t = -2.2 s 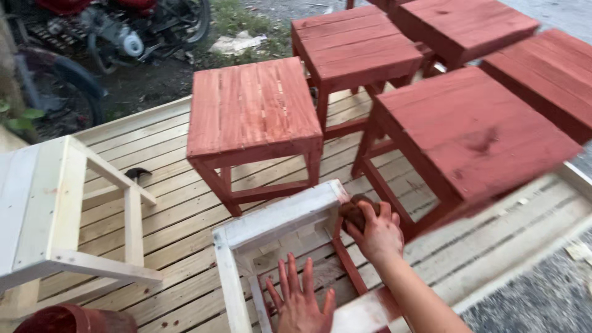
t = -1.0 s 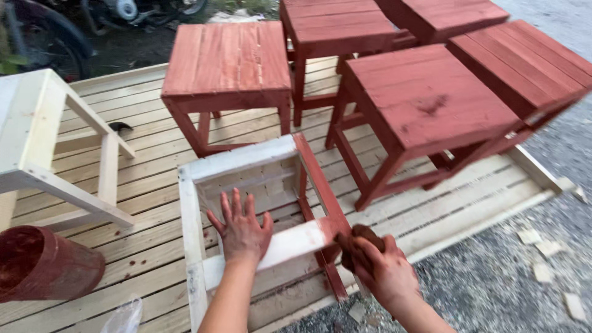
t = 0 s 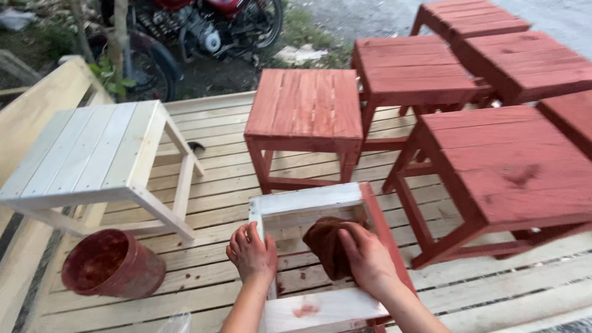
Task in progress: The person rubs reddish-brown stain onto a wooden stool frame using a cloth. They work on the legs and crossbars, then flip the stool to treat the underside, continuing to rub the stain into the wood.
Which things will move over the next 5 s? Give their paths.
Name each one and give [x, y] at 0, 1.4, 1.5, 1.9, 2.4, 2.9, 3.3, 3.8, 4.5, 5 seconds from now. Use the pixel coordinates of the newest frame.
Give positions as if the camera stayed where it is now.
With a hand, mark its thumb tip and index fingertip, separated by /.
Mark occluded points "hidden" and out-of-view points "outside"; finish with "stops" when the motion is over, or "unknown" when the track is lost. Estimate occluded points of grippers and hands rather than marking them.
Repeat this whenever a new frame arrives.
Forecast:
brown stain-soaked cloth: [329, 244] [332, 262] [327, 260] [349, 266] [356, 254] [361, 249] [345, 255] [349, 251] [356, 249] [350, 251]
partly stained wooden stool: [324, 264] [351, 268] [351, 268] [346, 267] [347, 273] [353, 276] [355, 276] [355, 282] stops
left hand: [271, 238]/[255, 221] [344, 209]/[334, 202] [335, 208]/[326, 202] [284, 217]/[270, 201] [294, 230]/[286, 206] [298, 231]/[288, 206] [296, 231]/[286, 206] [296, 233]/[288, 211] [295, 233]/[290, 213] [287, 226]/[282, 206]
right hand: [345, 236]/[344, 228] [380, 267]/[340, 245] [354, 260]/[344, 246] [343, 241]/[329, 239] [342, 226]/[332, 238] [361, 227]/[366, 235] [366, 236]/[370, 243] [385, 218]/[374, 209] [389, 212]/[378, 217] [330, 234]/[329, 249]

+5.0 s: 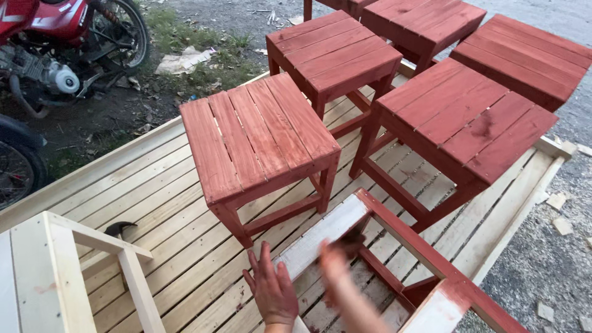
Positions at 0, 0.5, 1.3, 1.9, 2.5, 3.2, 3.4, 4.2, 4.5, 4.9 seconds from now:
brown stain-soaked cloth: [347, 250] [321, 275] [348, 252] [351, 246] [304, 289] [300, 291] [302, 290] [308, 286] [315, 272] [328, 271]
right hand: [324, 245]/[325, 257] [355, 222]/[356, 226] [317, 251]/[313, 243] [327, 242]/[333, 244] [293, 285]/[287, 288] [294, 291]/[293, 299] [297, 284]/[301, 306] [310, 253]/[305, 273] [290, 269]/[294, 283] [289, 268]/[296, 282]

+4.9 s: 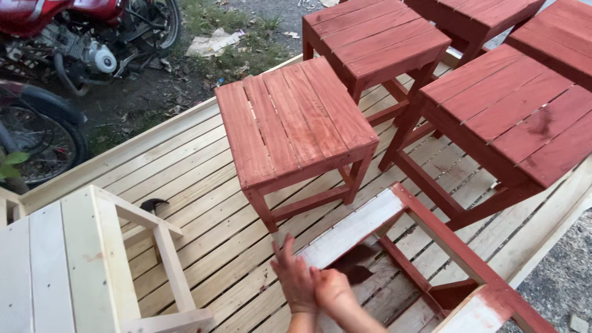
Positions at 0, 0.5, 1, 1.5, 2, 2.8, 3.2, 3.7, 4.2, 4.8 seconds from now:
brown stain-soaked cloth: [353, 265] [358, 260] [372, 232] [343, 259] [379, 227] [412, 258] [365, 227] [362, 222] [361, 236] [430, 273]
partly stained wooden stool: [396, 273] [394, 270] [364, 269] [364, 269] [370, 272] [374, 268] [372, 267] [362, 260] [373, 266] [387, 276]
left hand: [308, 257]/[291, 236] [300, 255]/[287, 238] [370, 253]/[371, 259] [359, 243]/[361, 244] [389, 228]/[401, 230] [407, 242]/[422, 243] [392, 206]/[398, 211] [387, 197]/[393, 196] [382, 214]/[394, 213] [431, 257]/[446, 265]
right hand: [314, 258]/[319, 273] [385, 204]/[384, 223] [399, 206]/[377, 211] [423, 212]/[410, 209] [423, 268]/[425, 238] [438, 296]/[442, 250] [431, 295]/[439, 251] [420, 289]/[426, 255] [429, 296]/[437, 255] [440, 287]/[453, 247]

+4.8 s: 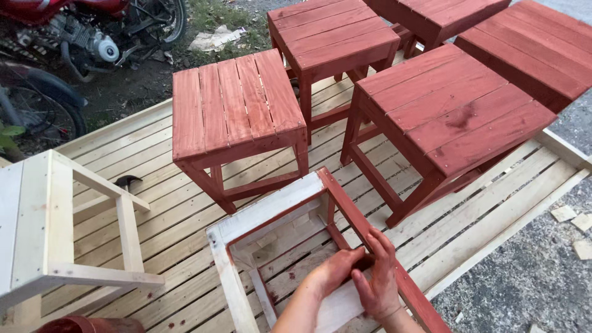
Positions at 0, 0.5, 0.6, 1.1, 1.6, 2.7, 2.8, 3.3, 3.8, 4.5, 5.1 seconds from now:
brown stain-soaked cloth: [363, 262] [332, 226] [341, 236] [340, 233] [350, 249] [332, 280] [310, 293] [339, 267] [341, 259] [287, 295] [293, 284]
partly stained wooden stool: [301, 254] [303, 254] [301, 252] [301, 250] [302, 253] [304, 260] [303, 260] [303, 256] [302, 254] [303, 252] [313, 257]
left hand: [364, 246]/[381, 256] [355, 222]/[374, 225] [359, 229]/[380, 234] [361, 238]/[377, 242] [362, 244]/[374, 252] [315, 302]/[307, 311] [296, 310]/[290, 320] [346, 270]/[347, 279] [342, 268]/[339, 280] [282, 284]/[280, 291] [235, 245]/[226, 237]
right hand: [353, 269]/[371, 234] [355, 271]/[371, 236] [354, 272]/[371, 236] [365, 272]/[379, 238] [362, 275]/[378, 242] [358, 264]/[370, 237] [358, 262]/[369, 235] [356, 262]/[368, 235] [353, 255]/[359, 230] [339, 268]/[327, 237] [272, 318]/[291, 315]

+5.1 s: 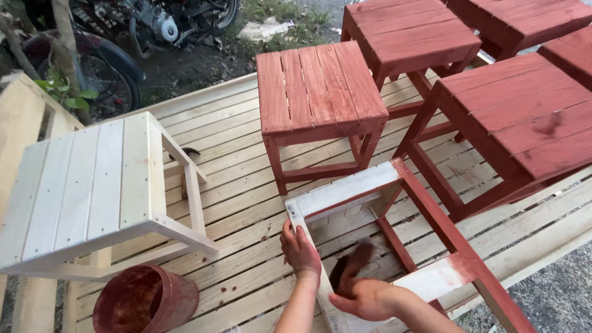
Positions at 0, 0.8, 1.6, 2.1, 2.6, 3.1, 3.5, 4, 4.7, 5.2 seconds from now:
brown stain-soaked cloth: [351, 268] [328, 260] [359, 282] [506, 298] [378, 279] [428, 262] [420, 272] [384, 297] [410, 306] [453, 240]
left hand: [298, 224]/[288, 216] [303, 240]/[294, 220] [302, 230]/[291, 214] [316, 253]/[300, 239] [300, 261]/[286, 244] [318, 259]/[293, 249] [316, 262]/[293, 250] [348, 267]/[325, 246] [407, 271]/[421, 269] [326, 253]/[308, 248]
right hand: [333, 296]/[344, 297] [334, 239]/[319, 253] [345, 293]/[336, 283] [428, 320]/[401, 291] [348, 306]/[340, 276] [385, 269]/[398, 243] [392, 273]/[408, 246] [398, 291]/[399, 287] [424, 312]/[421, 280] [498, 249]/[461, 226]

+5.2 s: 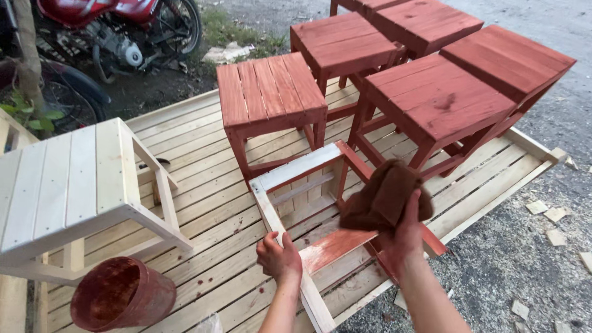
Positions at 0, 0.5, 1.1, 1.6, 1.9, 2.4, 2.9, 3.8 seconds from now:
brown stain-soaked cloth: [386, 199] [354, 234] [372, 231] [392, 208] [322, 265] [338, 255] [362, 245] [362, 235]
left hand: [288, 227]/[274, 227] [285, 242]/[273, 238] [285, 247]/[272, 240] [285, 247]/[271, 241] [283, 246]/[269, 239] [283, 244]/[268, 231] [279, 230]/[270, 222] [287, 231]/[276, 222]
right hand: [415, 197]/[392, 189] [329, 264]/[331, 251] [356, 242]/[355, 218] [381, 218]/[393, 203] [317, 284]/[314, 261] [325, 272]/[329, 250] [347, 246]/[345, 230] [345, 242]/[351, 227]

